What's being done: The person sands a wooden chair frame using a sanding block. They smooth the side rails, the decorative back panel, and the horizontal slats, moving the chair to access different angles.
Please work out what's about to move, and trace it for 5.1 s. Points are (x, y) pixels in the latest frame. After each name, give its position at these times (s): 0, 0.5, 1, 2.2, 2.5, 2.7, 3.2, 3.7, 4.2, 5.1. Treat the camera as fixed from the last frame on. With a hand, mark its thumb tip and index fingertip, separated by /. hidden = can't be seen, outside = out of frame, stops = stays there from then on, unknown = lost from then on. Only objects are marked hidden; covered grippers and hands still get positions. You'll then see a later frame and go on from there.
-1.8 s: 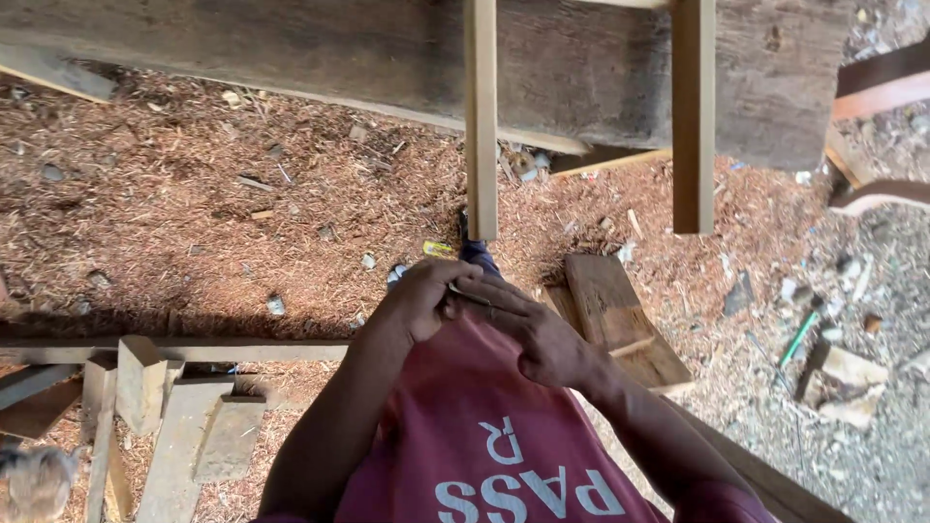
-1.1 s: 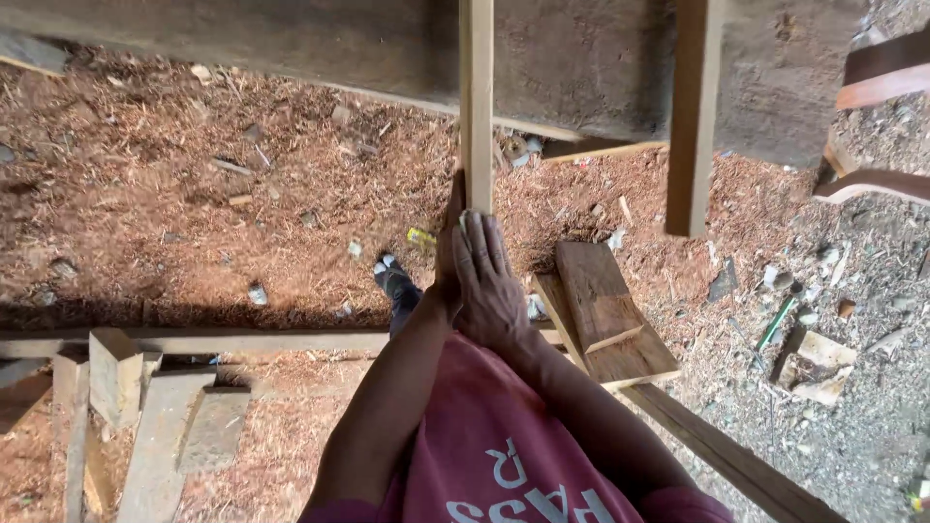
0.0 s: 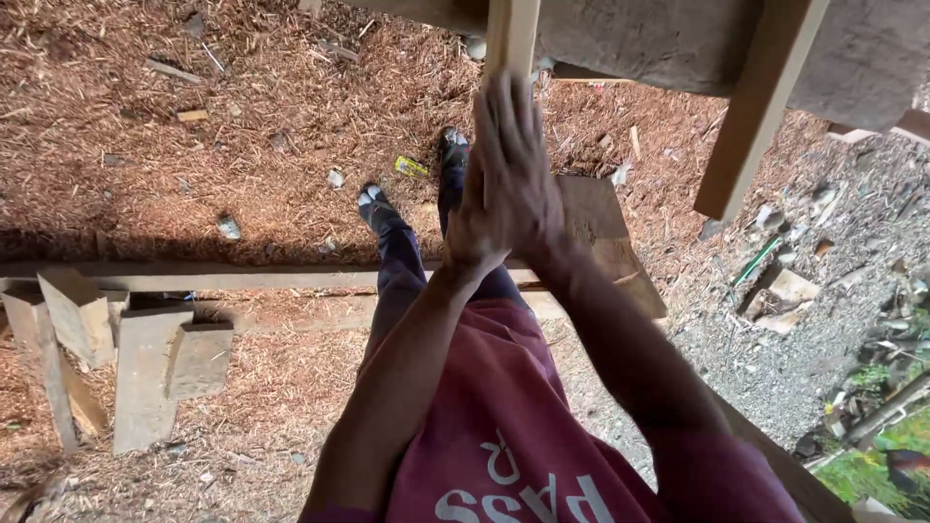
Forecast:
wooden chair frame: (513, 36) (511, 54) (514, 45) outside outside outside outside outside outside outside
left hand: (505, 218)/(476, 155) (512, 210)/(473, 143) (516, 217)/(472, 145) (516, 211)/(477, 147) (511, 214)/(472, 148) (503, 210)/(483, 150) (509, 213)/(477, 149) (510, 213)/(477, 150) (503, 218)/(471, 155) (498, 217)/(491, 213)
right hand: (478, 173)/(479, 95) (473, 273)/(466, 191) (498, 217)/(489, 150) outside outside (490, 283)/(459, 219) (485, 141)/(455, 56) (485, 115)/(448, 25) (497, 60)/outside (475, 184)/(452, 120)

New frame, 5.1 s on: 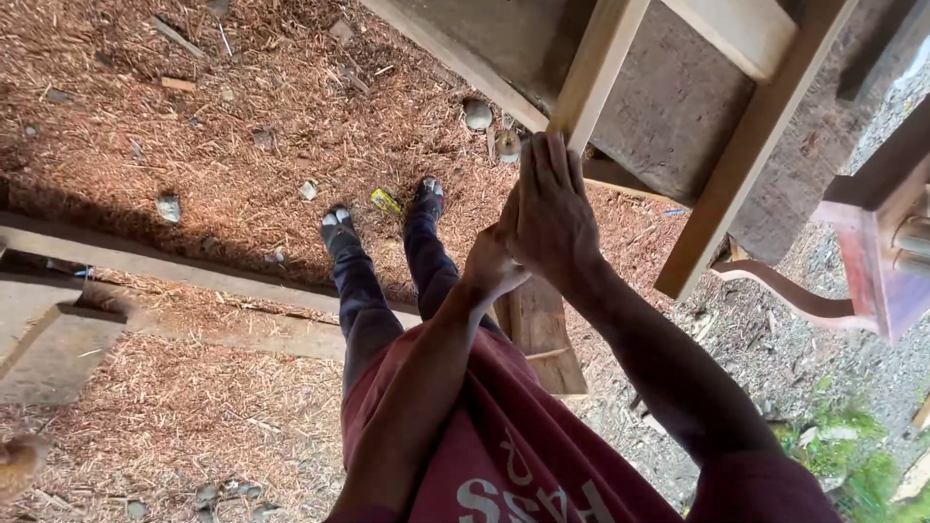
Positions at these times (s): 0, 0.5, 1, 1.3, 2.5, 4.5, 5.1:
wooden chair frame: (727, 29) (720, 25) outside outside (720, 17) outside outside
left hand: (537, 246)/(530, 242) (534, 249)/(517, 191) (533, 242)/(523, 194) (536, 242)/(517, 187) (532, 247)/(533, 204) (525, 257)/(506, 189) (544, 246)/(519, 176)
right hand: (519, 215)/(518, 157) (568, 132)/(563, 44) (531, 230)/(527, 156) (618, 17)/outside (533, 225)/(524, 152) (590, 89)/(561, 54) (671, 15)/outside

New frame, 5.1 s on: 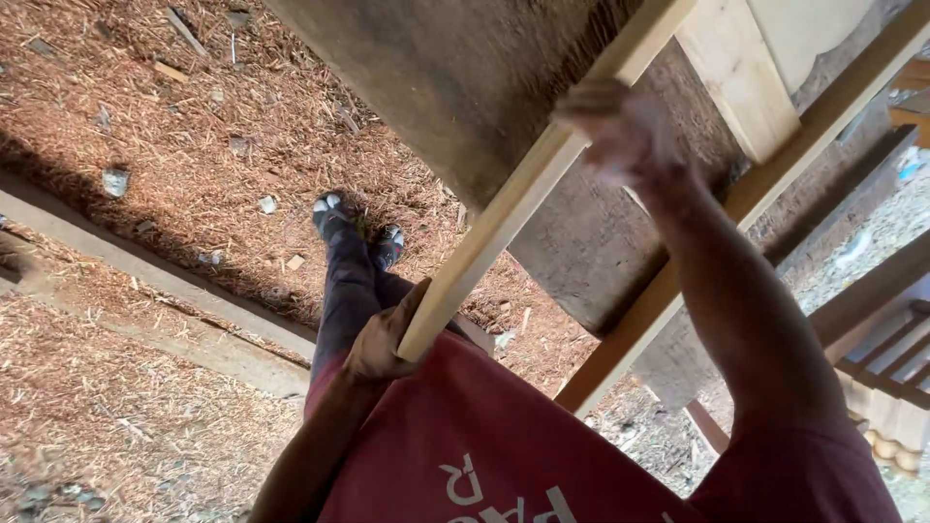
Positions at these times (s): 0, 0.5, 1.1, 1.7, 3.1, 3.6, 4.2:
wooden chair frame: (734, 80) (692, 108) (685, 116) (692, 121) (750, 74) (737, 71) (710, 77)
left hand: (432, 350)/(428, 277) (430, 363)/(424, 296) (428, 358)/(421, 286) (432, 352)/(424, 302) (430, 338)/(423, 280) (424, 334)/(406, 282) (411, 343)/(397, 287)
right hand: (583, 188)/(551, 117) (447, 340)/(412, 293) (464, 355)/(399, 317) (480, 327)/(416, 286) (586, 206)/(577, 81) (558, 286)/(516, 202) (680, 48)/outside

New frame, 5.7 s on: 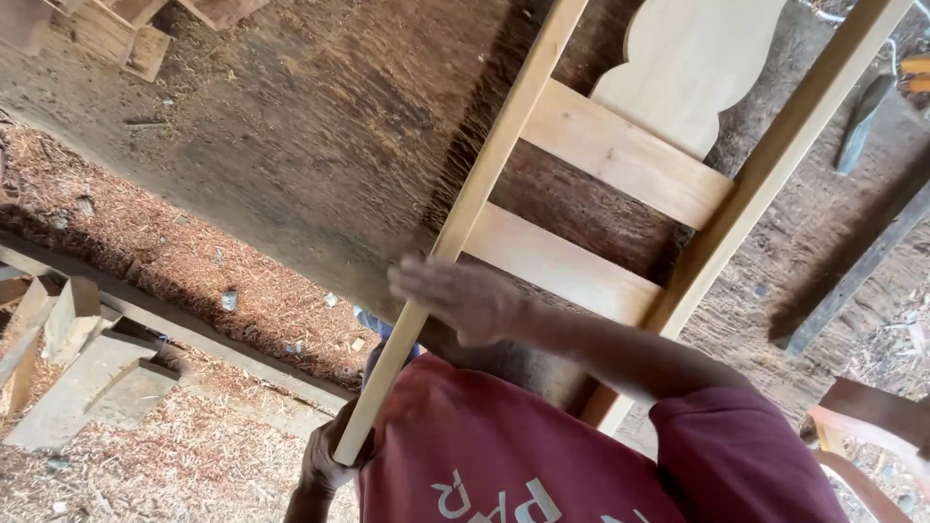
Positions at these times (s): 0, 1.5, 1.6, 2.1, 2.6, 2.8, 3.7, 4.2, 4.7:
wooden chair frame: (625, 154) (641, 164) (592, 150) (622, 157) (624, 155) (644, 170) (607, 154) (638, 146) (649, 144)
small dark sanding block: hidden (507, 80) (540, 3) (455, 187) (440, 229) hidden hidden hidden hidden
left hand: (378, 441)/(363, 398) (373, 441)/(362, 407) (372, 440)/(362, 407) (374, 442)/(361, 408) (376, 441)/(365, 412) (374, 447)/(362, 411) (351, 465)/(348, 414) (480, 325)/(484, 259) unknown
right hand: (438, 315)/(400, 268) (518, 128)/(486, 96) (547, 70)/(510, 14) (478, 222)/(423, 195) (463, 256)/(416, 225) (520, 121)/(509, 36) (646, 72)/outside (648, 106)/(715, 32) (650, 108)/(723, 31)

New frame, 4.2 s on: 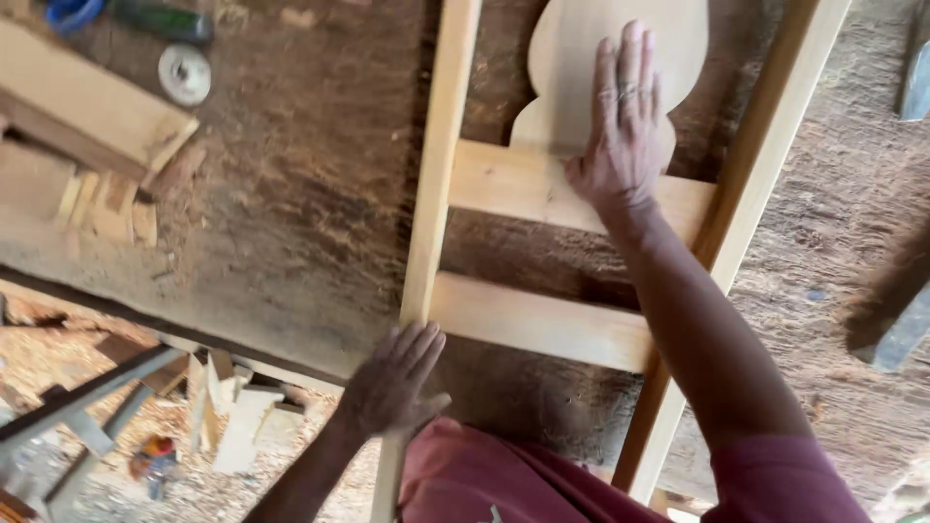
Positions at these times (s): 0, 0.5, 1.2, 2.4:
wooden chair frame: (567, 192) (582, 184) (551, 199) (418, 431)
right hand: (559, 151)/(610, 46) (583, 135)/(629, 33) (549, 165)/(602, 51) outside/(422, 522)

